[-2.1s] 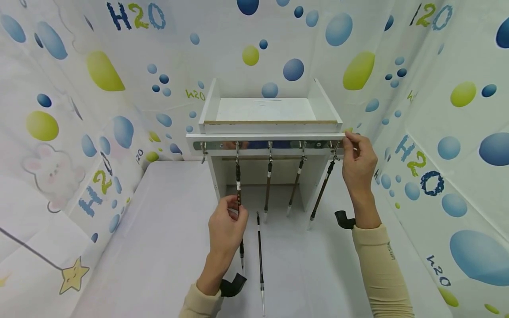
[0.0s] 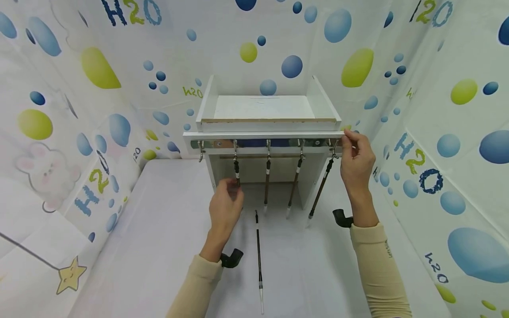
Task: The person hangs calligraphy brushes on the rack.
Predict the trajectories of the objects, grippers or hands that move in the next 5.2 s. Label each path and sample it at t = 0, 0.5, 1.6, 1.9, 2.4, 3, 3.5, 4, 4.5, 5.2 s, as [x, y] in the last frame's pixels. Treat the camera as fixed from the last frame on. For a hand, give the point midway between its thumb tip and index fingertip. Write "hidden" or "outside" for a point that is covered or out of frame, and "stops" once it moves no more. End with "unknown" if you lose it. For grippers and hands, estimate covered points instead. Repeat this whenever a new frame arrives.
dark calligraphy brush with white tip: [259, 260] [259, 260] [258, 258] [258, 257] [255, 254] [247, 239] [228, 223] [210, 214] stops
left hand: [231, 185] [248, 222] [251, 237] [251, 236] [251, 232] [242, 220] [221, 204] [201, 196] [198, 196] [195, 193]

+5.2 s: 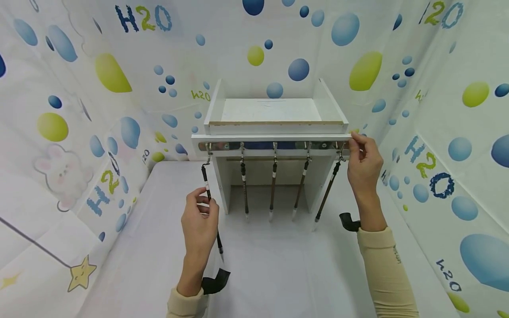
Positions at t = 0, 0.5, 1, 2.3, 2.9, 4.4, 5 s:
dark calligraphy brush with white tip: [213, 214] [212, 212] [213, 213] [212, 212] [211, 212] [213, 207] [217, 194]
left hand: [202, 194] [202, 192] [203, 194] [204, 193] [202, 194] [206, 190] [211, 187]

